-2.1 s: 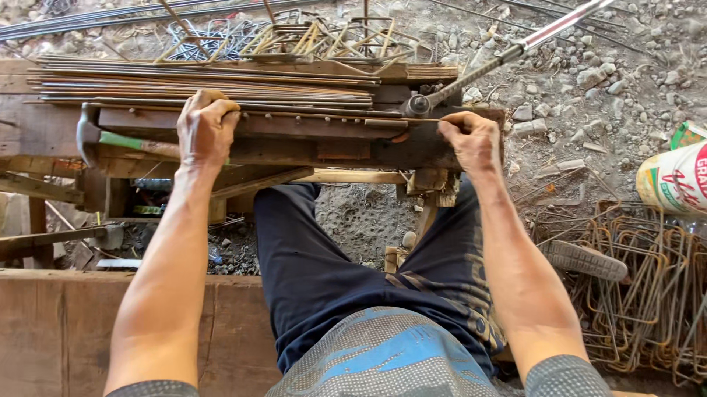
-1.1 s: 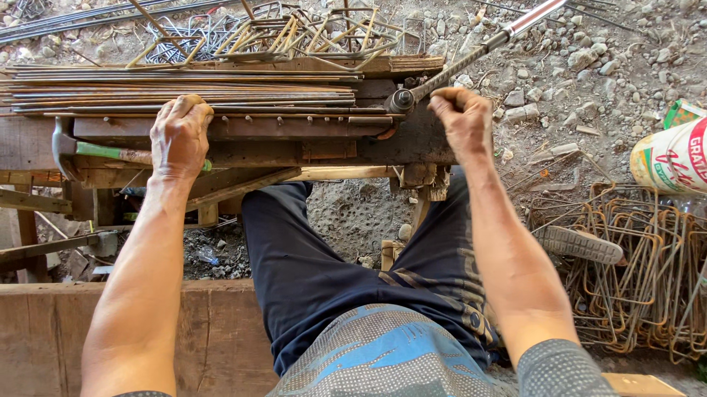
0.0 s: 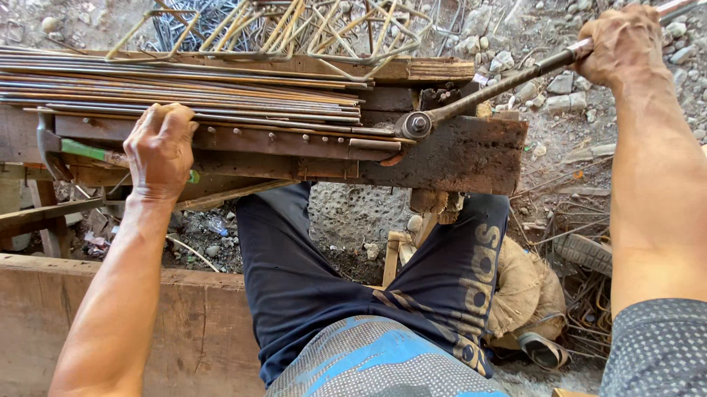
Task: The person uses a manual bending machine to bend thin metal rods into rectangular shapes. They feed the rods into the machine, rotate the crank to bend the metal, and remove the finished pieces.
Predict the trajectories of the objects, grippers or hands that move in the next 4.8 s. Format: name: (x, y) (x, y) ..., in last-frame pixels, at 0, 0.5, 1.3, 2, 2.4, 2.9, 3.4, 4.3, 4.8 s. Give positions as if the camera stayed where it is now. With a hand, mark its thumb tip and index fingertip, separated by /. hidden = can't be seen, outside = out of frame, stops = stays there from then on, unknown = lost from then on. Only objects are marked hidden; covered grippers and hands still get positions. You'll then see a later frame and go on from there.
long metal bending lever: (563, 57) (598, 133) (534, 326) (587, 215) outside stops
thin rusty metal rod: (223, 124) (221, 130) (207, 127) (203, 130) (193, 128) (193, 127) (425, 85) (545, 121) (487, 155)
left hand: (194, 115)/(191, 116) (197, 115)/(198, 115) (203, 116)/(201, 110) (198, 119)/(199, 121) (200, 118)/(199, 119) (201, 120)/(201, 114) (325, 170)/(336, 163) (296, 206)/(301, 191) (225, 166)/(226, 149)
right hand: (577, 52)/(585, 56) (580, 126)/(612, 135) (520, 261)/(544, 283) (576, 176)/(626, 117) (449, 153)/(456, 152) (405, 143)/(413, 154) (413, 212)/(398, 192) (560, 255)/(559, 238) (513, 186)/(515, 179)

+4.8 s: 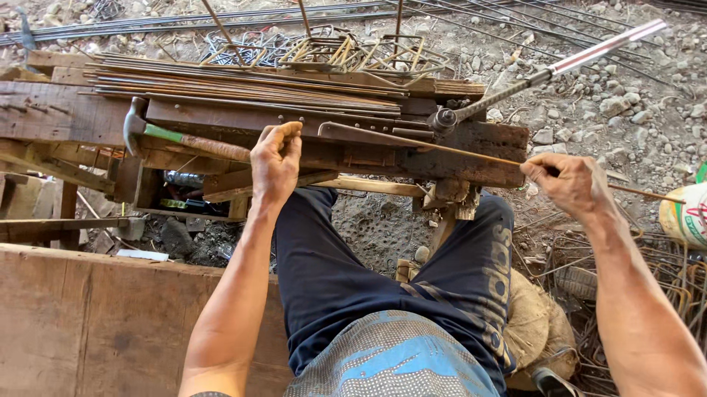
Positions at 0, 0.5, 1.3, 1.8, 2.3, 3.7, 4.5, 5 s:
long metal bending lever: (548, 73) (548, 73) (548, 73) (548, 73) (540, 42) (598, 158) (598, 155) (600, 189)
thin rusty metal rod: (497, 160) (491, 136) (487, 139) (486, 132) (462, 133) (469, 191) (457, 188) (455, 192)
left hand: (297, 138)/(301, 124) (318, 135)/(330, 119) (331, 131)/(329, 120) (331, 130)/(329, 117) (330, 139)/(329, 120) (370, 197)/(369, 166) (553, 300)/(563, 314) (516, 319)/(520, 328)
right hand: (524, 171)/(524, 169) (523, 140)/(521, 143) (523, 146)/(524, 144) (544, 99)/(542, 85) (551, 88)/(557, 79) (573, 153)/(596, 153) (564, 155)/(593, 161) (567, 160)/(599, 172)

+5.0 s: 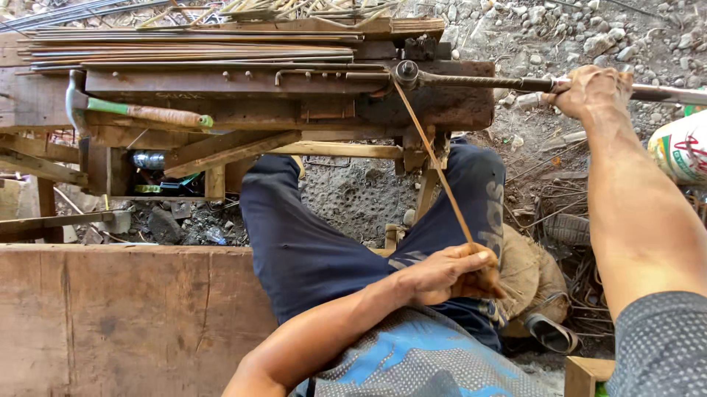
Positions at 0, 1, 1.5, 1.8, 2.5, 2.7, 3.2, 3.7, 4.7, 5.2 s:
long metal bending lever: (552, 86) (548, 139) (553, 135) (555, 134) (546, 157) (550, 153) (552, 144) (553, 140) outside outside
thin rusty metal rod: (421, 132) (387, 135) (390, 132) (391, 131) (387, 131) (383, 137) (372, 123) (313, 31) (355, 20) (405, 114)
left hand: (490, 255)/(495, 264) (386, 283)/(391, 284) (396, 285)/(400, 286) (391, 286)/(397, 286) (377, 285)/(378, 287) (374, 294)/(382, 290) (375, 196)/(392, 187) (420, 298)/(414, 287) (411, 267)/(413, 254) (313, 179)/(337, 181)
right hand: (543, 93)/(576, 103) (537, 148)/(563, 160) (540, 143)/(559, 156) (548, 139)/(564, 152) (531, 161)/(562, 180) (537, 161)/(561, 174) (545, 151)/(564, 167) (552, 145)/(556, 159) (401, 178)/(387, 172) (507, 157)/(485, 161)

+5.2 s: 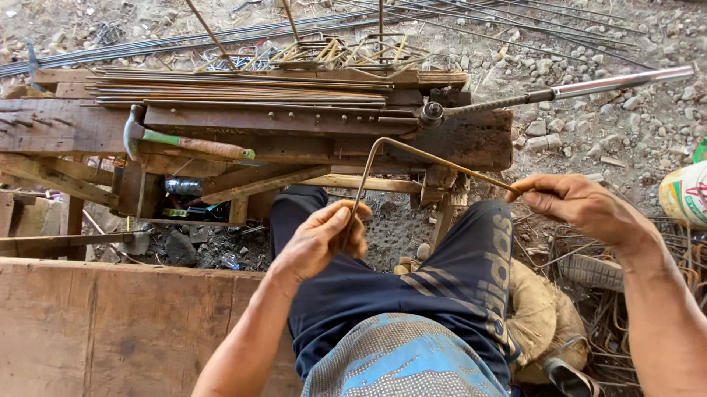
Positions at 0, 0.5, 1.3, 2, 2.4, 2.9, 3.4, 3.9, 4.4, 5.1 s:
long metal bending lever: (552, 94) (552, 94) (552, 94) (552, 94) (552, 94) (552, 94) (552, 94) (552, 94) (515, 43) (527, 59)
thin rusty metal rod: (431, 158) (431, 163) (429, 127) (424, 119) (423, 119) (423, 120) (425, 122) (424, 122) (420, 120) (416, 126)
left hand: (348, 213)/(368, 215) (357, 223)/(370, 233) (364, 185)/(362, 159) (364, 178)/(368, 151) (366, 179)/(368, 150) (372, 174)/(369, 143) (372, 169)/(367, 135) (370, 188)/(365, 153) (373, 204)/(360, 171) (362, 213)/(355, 176)
right hand: (524, 199)/(503, 202) (531, 190)/(541, 203) (484, 131)/(497, 144) (467, 120)/(476, 132) (465, 121)/(472, 130) (466, 121)/(471, 132) (465, 122)/(472, 131) (471, 116)/(470, 121) (523, 93)/(496, 65) (530, 84)/(543, 76)

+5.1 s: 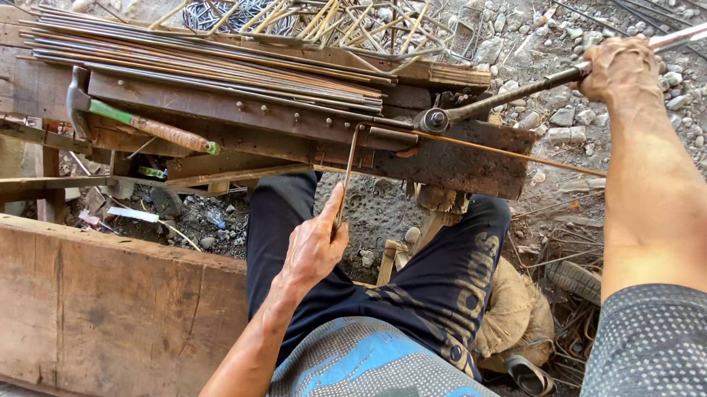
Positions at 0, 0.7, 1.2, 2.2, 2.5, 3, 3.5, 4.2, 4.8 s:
long metal bending lever: (578, 72) (593, 152) (585, 208) (566, 247) (568, 244) (566, 246) (570, 237) (575, 237) (569, 256)
thin rusty metal rod: (420, 135) (419, 134) (421, 135) (422, 134) (423, 138) (422, 139) (423, 139) (417, 166) (412, 162)
left hand: (342, 229)/(339, 184) (337, 224)/(341, 177) (340, 217)/(353, 224) (342, 210)/(349, 210) (342, 225)/(347, 224) (340, 233)/(348, 228) (365, 290)/(381, 271) (385, 331)/(397, 325) (406, 264)/(424, 253)
right hand: (573, 84)/(592, 75) (584, 144)/(612, 163) (570, 202)/(590, 211) (545, 239)/(570, 253) (553, 238)/(568, 247) (552, 244)/(569, 257) (565, 235)/(572, 246) (560, 247)/(578, 220) (414, 275)/(414, 243)

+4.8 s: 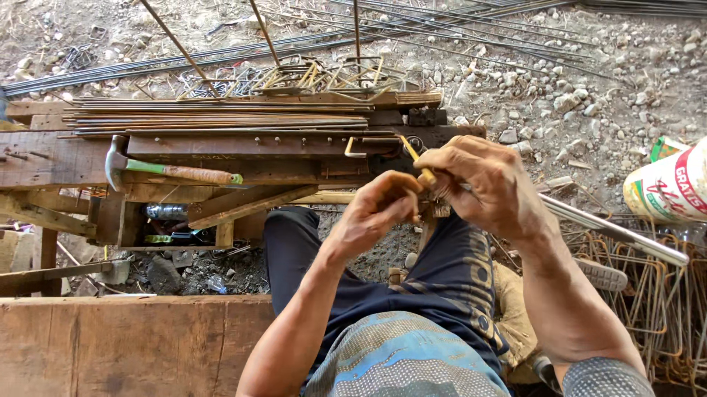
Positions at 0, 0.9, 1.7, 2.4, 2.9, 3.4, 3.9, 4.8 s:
thin rusty metal rod: (400, 138) (392, 179) (373, 175) (371, 175) (357, 144) (342, 138) stops
left hand: (414, 202)/(424, 193) (332, 195)/(349, 186) (322, 188)/(335, 178) (336, 204)/(333, 179) (320, 173)/(314, 149) (298, 162)/(299, 144) (294, 160)/(298, 143) (300, 158)/(302, 136)
right hand: (422, 181)/(416, 165) (540, 138)/(530, 139) (511, 157)/(499, 158) (483, 168)/(474, 166) (465, 139)/(459, 137) (440, 130)/(437, 130) (439, 132)/(437, 134) (465, 119)/(463, 131)

